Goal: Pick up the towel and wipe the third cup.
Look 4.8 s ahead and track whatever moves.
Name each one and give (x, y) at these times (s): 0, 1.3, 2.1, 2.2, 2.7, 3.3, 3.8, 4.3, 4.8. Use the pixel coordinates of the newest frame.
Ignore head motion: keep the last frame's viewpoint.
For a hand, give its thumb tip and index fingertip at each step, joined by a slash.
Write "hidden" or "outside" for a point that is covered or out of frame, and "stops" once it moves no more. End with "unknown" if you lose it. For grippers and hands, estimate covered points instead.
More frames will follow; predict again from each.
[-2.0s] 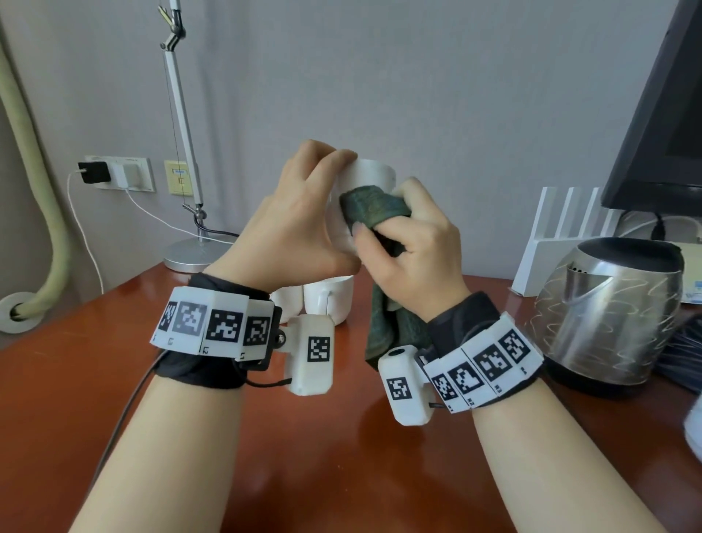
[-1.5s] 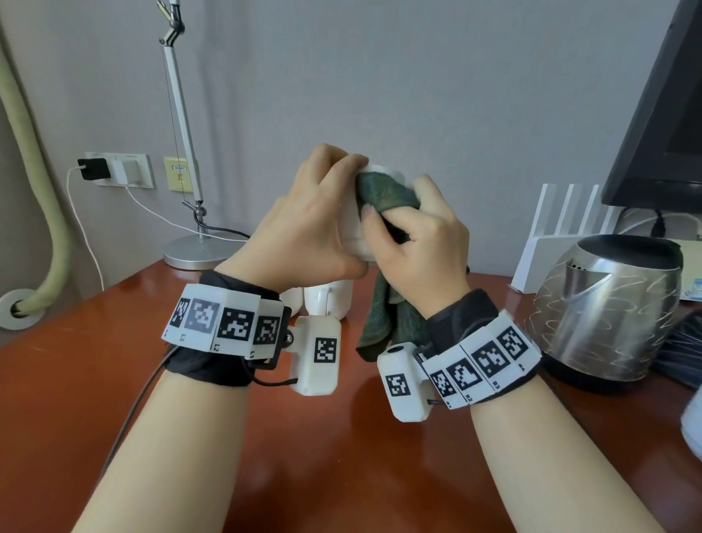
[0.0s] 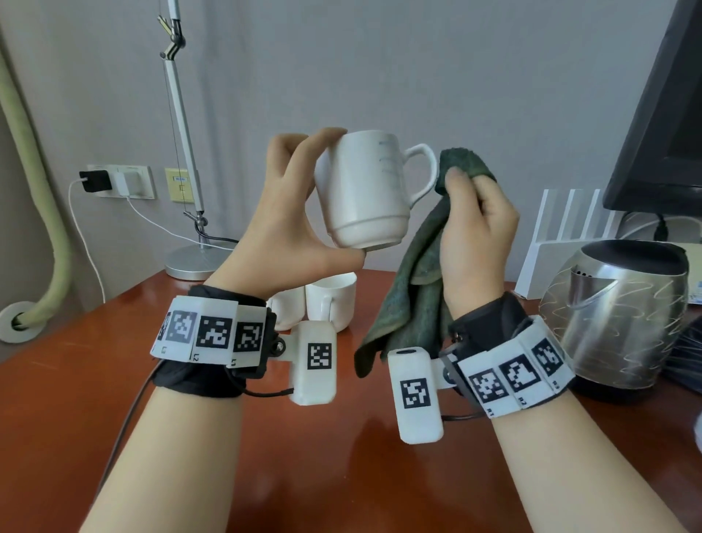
white ceramic mug: (365, 189) (337, 174) (341, 176) (345, 184) (348, 197) (349, 192) (352, 197) (360, 214) (367, 205)
dark green towel: (419, 275) (396, 279) (406, 283) (396, 284) (396, 290) (395, 293) (389, 294) (385, 297) (386, 305)
left hand: (352, 246)/(341, 143) (359, 223)/(312, 138) (368, 231)/(323, 137) (356, 241)/(325, 144) (369, 249)/(338, 153) (361, 243)/(336, 148) (359, 242)/(343, 153) (373, 260)/(364, 165) (378, 256)/(364, 163)
right hand: (449, 175)/(460, 214) (385, 199)/(412, 242) (395, 202)/(407, 247) (384, 207)/(397, 249) (387, 202)/(408, 249) (379, 211)/(405, 256) (378, 208)/(403, 252) (369, 198)/(388, 240) (391, 198)/(418, 237)

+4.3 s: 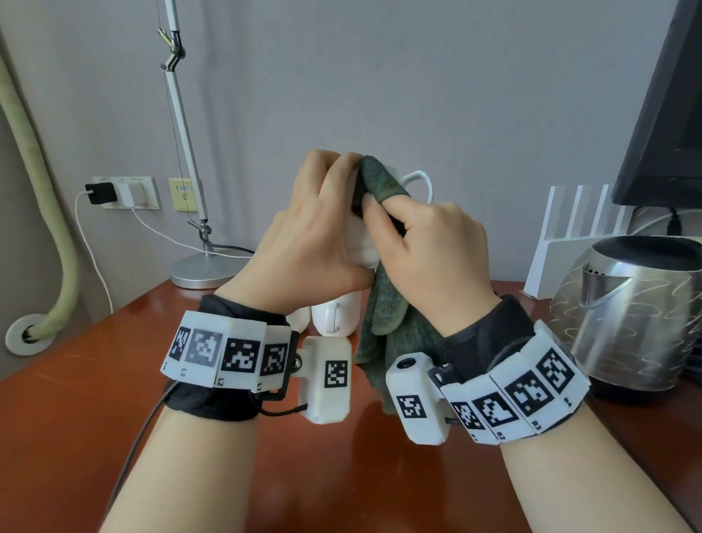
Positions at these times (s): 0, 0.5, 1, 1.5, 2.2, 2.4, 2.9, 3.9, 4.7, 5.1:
white ceramic mug: (362, 218) (368, 208) (376, 215) (346, 198) (368, 213) (374, 222) (417, 250) (402, 311) (386, 303) (385, 303)
dark green towel: (389, 302) (391, 311) (410, 300) (394, 307) (421, 278) (420, 289) (453, 290) (415, 353) (398, 340) (395, 340)
left hand: (377, 264)/(364, 168) (381, 261)/(364, 165) (379, 268)/(373, 169) (358, 249)/(337, 154) (354, 263)/(355, 168) (364, 269)/(361, 178) (399, 295)/(399, 199) (330, 311)/(321, 302) (327, 305)/(333, 320) (330, 305)/(333, 320)
right hand: (371, 202)/(391, 244) (392, 201)/(422, 239) (403, 185)/(437, 233) (379, 222)/(415, 261) (417, 172)/(421, 206) (414, 187)/(410, 196) (444, 210)/(461, 216) (400, 304)/(412, 305) (388, 309)/(392, 303) (385, 304)/(392, 305)

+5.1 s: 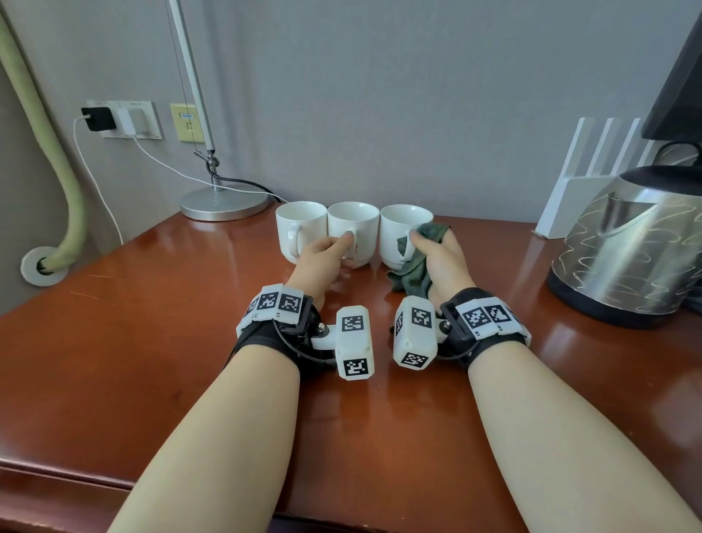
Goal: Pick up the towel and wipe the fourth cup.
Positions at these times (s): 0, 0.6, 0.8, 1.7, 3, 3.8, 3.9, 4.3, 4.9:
dark green towel: (414, 266) (456, 312) (503, 318) outside outside outside outside outside outside
white ceramic mug: outside outside outside outside outside outside outside outside (693, 370)
left hand: (351, 232)/(353, 246) (407, 232)/(410, 242) (489, 234)/(493, 239) outside outside outside outside outside outside
right hand: (405, 232)/(412, 232) (505, 252)/(507, 263) (528, 236)/(509, 235) outside outside outside outside outside outside

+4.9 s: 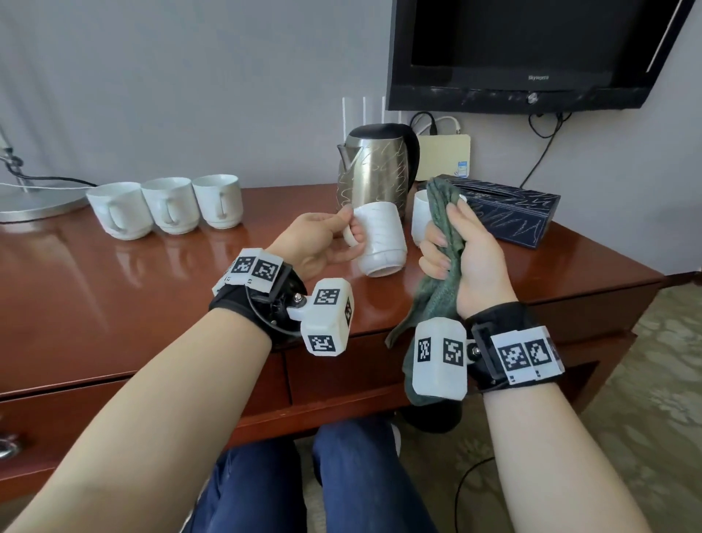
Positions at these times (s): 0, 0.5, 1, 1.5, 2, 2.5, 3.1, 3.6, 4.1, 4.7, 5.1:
dark green towel: (435, 288) (306, 257) (193, 198) (194, 206) (208, 212) (210, 206) (209, 205) (220, 205) (215, 198) (199, 190) (193, 198)
white ceramic mug: (380, 238) (218, 181) (90, 94) (72, 82) (92, 84) (97, 83) (100, 77) (100, 78) (109, 73) (86, 81) (94, 85)
left hand: (353, 206)/(359, 223) (187, 165)/(194, 175) (56, 85)/(66, 93) (31, 74)/(34, 78) (54, 77)/(61, 81) (57, 77)/(58, 79) (61, 70)/(65, 75) (56, 77)/(57, 83) (64, 83)/(59, 89) (62, 113)/(45, 124) (68, 108)/(49, 123)
right hand: (444, 209)/(441, 229) (273, 167)/(256, 165) (149, 113)/(138, 82) (159, 139)/(136, 112) (164, 148)/(139, 127) (177, 127)/(164, 98) (170, 124)/(151, 105) (189, 129)/(172, 108) (184, 116)/(170, 93) (175, 118)/(159, 85) (153, 125)/(127, 108)

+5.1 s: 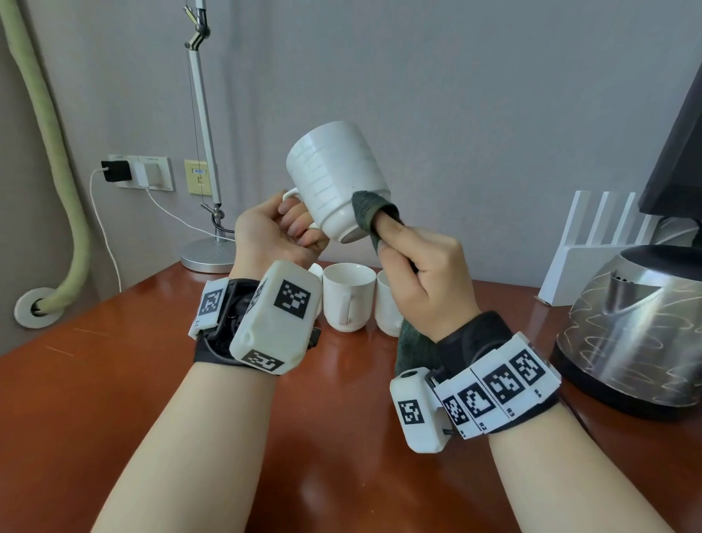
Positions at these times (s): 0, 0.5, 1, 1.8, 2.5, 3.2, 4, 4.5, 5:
dark green towel: (415, 341) (411, 344) (422, 334) (429, 335) (428, 340) (431, 339) (424, 344) (429, 346) (427, 335)
white ceramic mug: (338, 180) (345, 184) (346, 179) (364, 176) (372, 179) (385, 197) (375, 208) (372, 211) (387, 221)
left hand: (296, 196)/(276, 216) (295, 194)/(280, 213) (289, 183)/(280, 200) (324, 143)/(340, 164) (329, 145)/(341, 167) (351, 159)/(360, 178) (352, 168)/(359, 192) (350, 171)/(358, 197) (376, 177)/(384, 207)
right hand: (392, 235)/(365, 209) (386, 238)/(358, 213) (416, 227)/(395, 195) (405, 234)/(373, 201) (404, 242)/(369, 214) (405, 243)/(372, 222) (398, 249)/(366, 233) (395, 254)/(366, 245) (419, 229)/(398, 178)

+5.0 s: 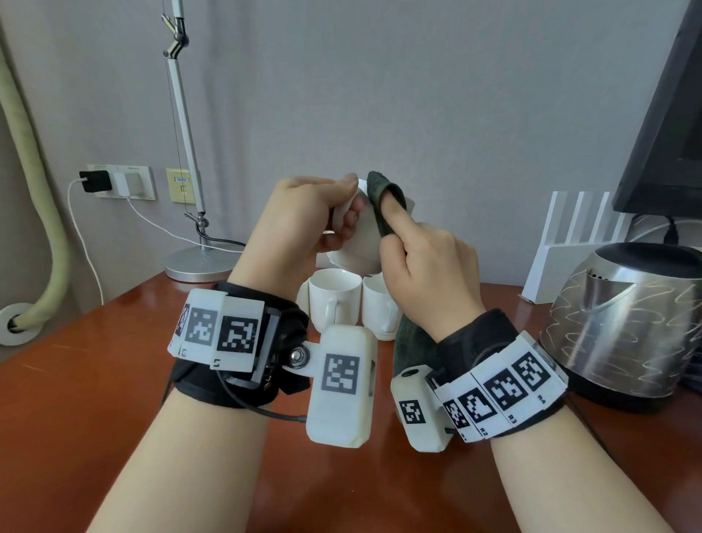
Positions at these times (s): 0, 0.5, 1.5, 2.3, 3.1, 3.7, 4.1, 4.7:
dark green towel: (411, 339) (410, 340) (406, 350) (406, 347) (409, 348) (399, 352) (413, 336) (416, 332)
white ceramic mug: (367, 227) (361, 225) (342, 201) (352, 203) (339, 204) (345, 212) (354, 217) (336, 208)
left hand: (356, 184)/(364, 214) (347, 181)/(356, 211) (281, 181)/(283, 190) (295, 184)/(292, 192) (283, 170)/(283, 185) (287, 171)/(286, 189) (301, 174)/(297, 192) (274, 184)/(268, 198)
right hand: (399, 234)/(378, 185) (396, 237)/(374, 187) (380, 254)/(349, 216) (382, 253)/(350, 216) (386, 249)/(356, 220) (376, 250)/(348, 214) (408, 231)/(387, 179) (418, 226)/(400, 195)

